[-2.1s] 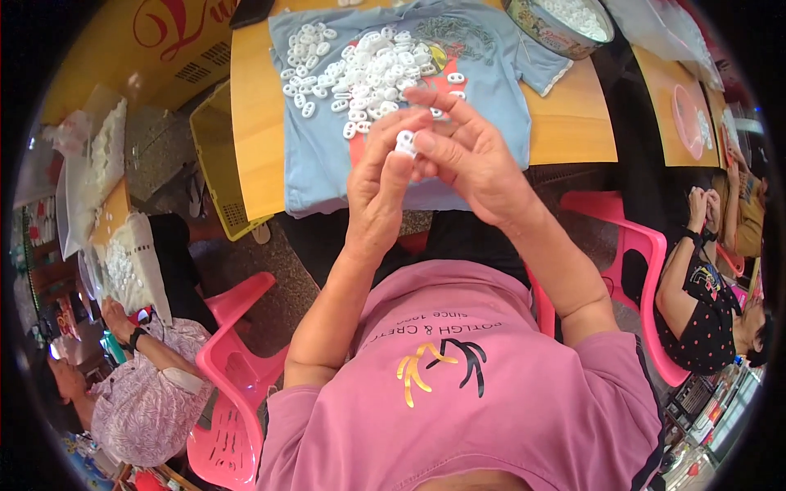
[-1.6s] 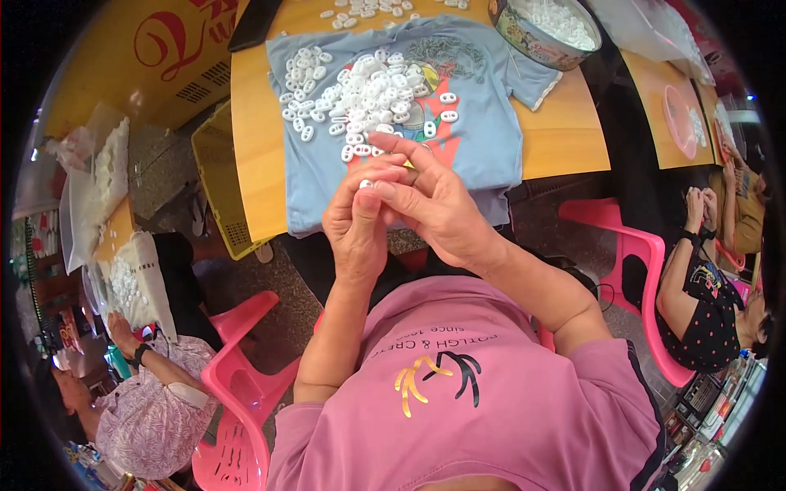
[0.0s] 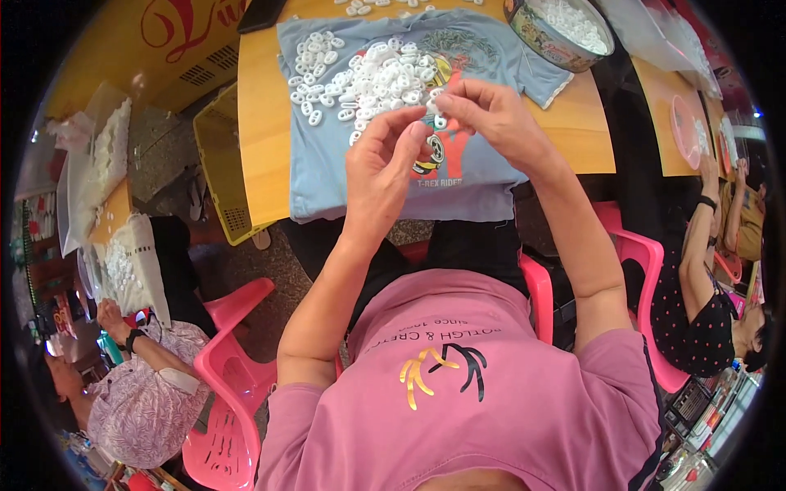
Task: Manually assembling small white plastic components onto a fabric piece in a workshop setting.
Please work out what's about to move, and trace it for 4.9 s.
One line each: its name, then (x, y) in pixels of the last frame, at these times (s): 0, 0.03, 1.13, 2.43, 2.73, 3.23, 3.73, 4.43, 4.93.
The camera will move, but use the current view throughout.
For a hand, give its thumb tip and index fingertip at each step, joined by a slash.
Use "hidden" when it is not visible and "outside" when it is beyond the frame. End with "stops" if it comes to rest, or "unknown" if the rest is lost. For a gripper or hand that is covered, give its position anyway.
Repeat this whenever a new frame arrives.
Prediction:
small white plastic insert: (432, 107) (432, 111) (447, 158) stops
left hand: (422, 132)/(424, 121) (426, 129)/(428, 120) (441, 155)/(441, 155) stops
right hand: (444, 96)/(442, 105) (445, 105)/(442, 114) (476, 72)/(479, 68) (449, 71)/(453, 66) (452, 72)/(458, 68) (462, 74)/(466, 69) (480, 69)/(481, 61) (500, 67)/(486, 61) (506, 72)/(491, 69)

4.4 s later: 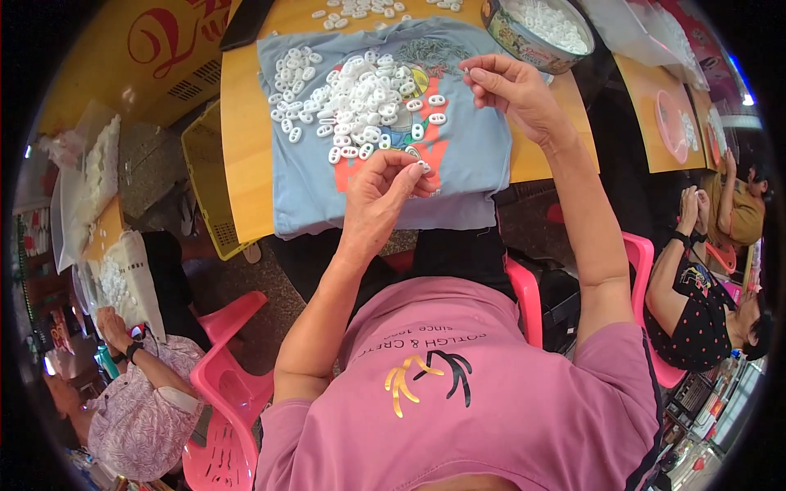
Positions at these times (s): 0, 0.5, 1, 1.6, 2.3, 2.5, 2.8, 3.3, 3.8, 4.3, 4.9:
small white plastic insert: (424, 167) (422, 167) (421, 166) (422, 167) (422, 167) (423, 167) (422, 167) (422, 166) (420, 162) (409, 153) (413, 158)
tiny metal spring: (465, 70) (467, 77) hidden hidden hidden hidden hidden hidden hidden (419, 146) (419, 151)
left hand: (417, 166)/(420, 163) (415, 166)/(416, 163) (413, 165)/(416, 164) (414, 167)/(416, 164) (415, 167)/(418, 163) (416, 167)/(418, 163) (416, 166)/(418, 162) (416, 165)/(418, 161) (411, 160)/(414, 159) (405, 156)/(404, 151) (409, 161)/(409, 157)
right hand: (475, 73)/(461, 68) (480, 78)/(466, 75) (472, 94)/(475, 89) (452, 89)/(454, 83) (446, 102)/(445, 95) (442, 104)/(445, 97) (443, 106)/(443, 94) (448, 105)/(449, 97) (453, 97)/(443, 85) (431, 141)/(419, 136) (429, 143)/(417, 143)

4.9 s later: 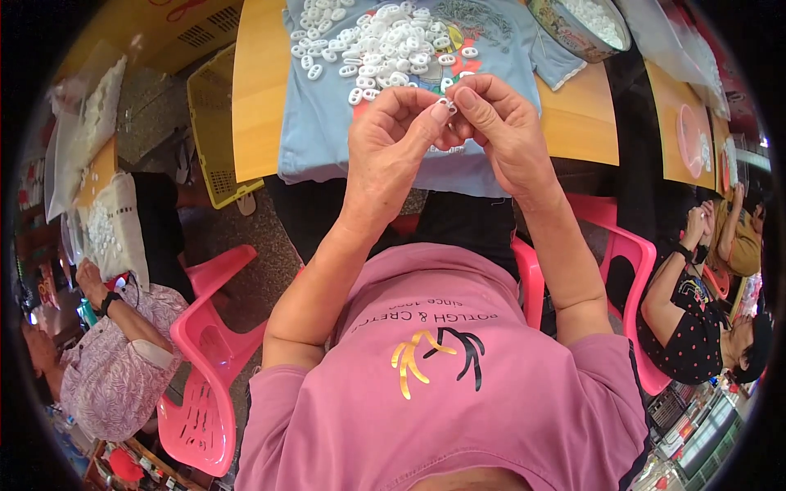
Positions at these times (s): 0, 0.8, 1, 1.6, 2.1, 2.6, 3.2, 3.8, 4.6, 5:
right hand: (466, 93)/(452, 93) (454, 99)/(447, 89) (458, 104)/(458, 88) (469, 104)/(471, 106) (466, 104)/(471, 115) (469, 98)/(466, 118) (461, 99)/(462, 117) (466, 92)/(467, 123) (443, 102)/(449, 115) (453, 108)/(458, 104)

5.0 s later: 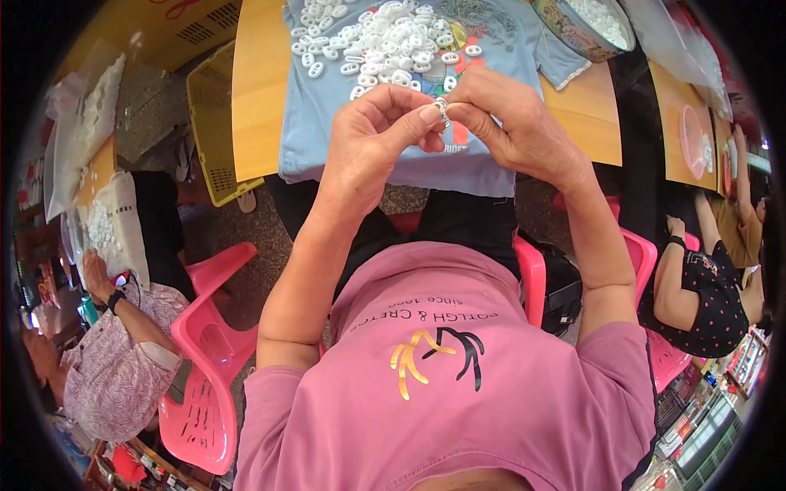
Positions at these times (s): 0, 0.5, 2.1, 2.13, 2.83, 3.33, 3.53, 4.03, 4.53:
small white plastic insert: (440, 107) (449, 120) (434, 126) (433, 127) (437, 140) (434, 116) (426, 107) (423, 101) (431, 101)
left hand: (436, 108)/(435, 109) (451, 123)/(446, 122) (430, 130)/(429, 127) (429, 132)/(428, 129) (436, 144)/(433, 143) (433, 118)/(431, 117) (422, 110)/(423, 106) (418, 103)/(419, 100) (428, 104)/(428, 101)
right hand: (457, 108)/(461, 104) (463, 118)/(470, 131) (446, 130)/(452, 131) (444, 134)/(451, 134) (446, 144)/(453, 142) (450, 115)/(452, 113) (465, 83)/(454, 75) (460, 82)/(443, 72) (467, 88)/(445, 75)

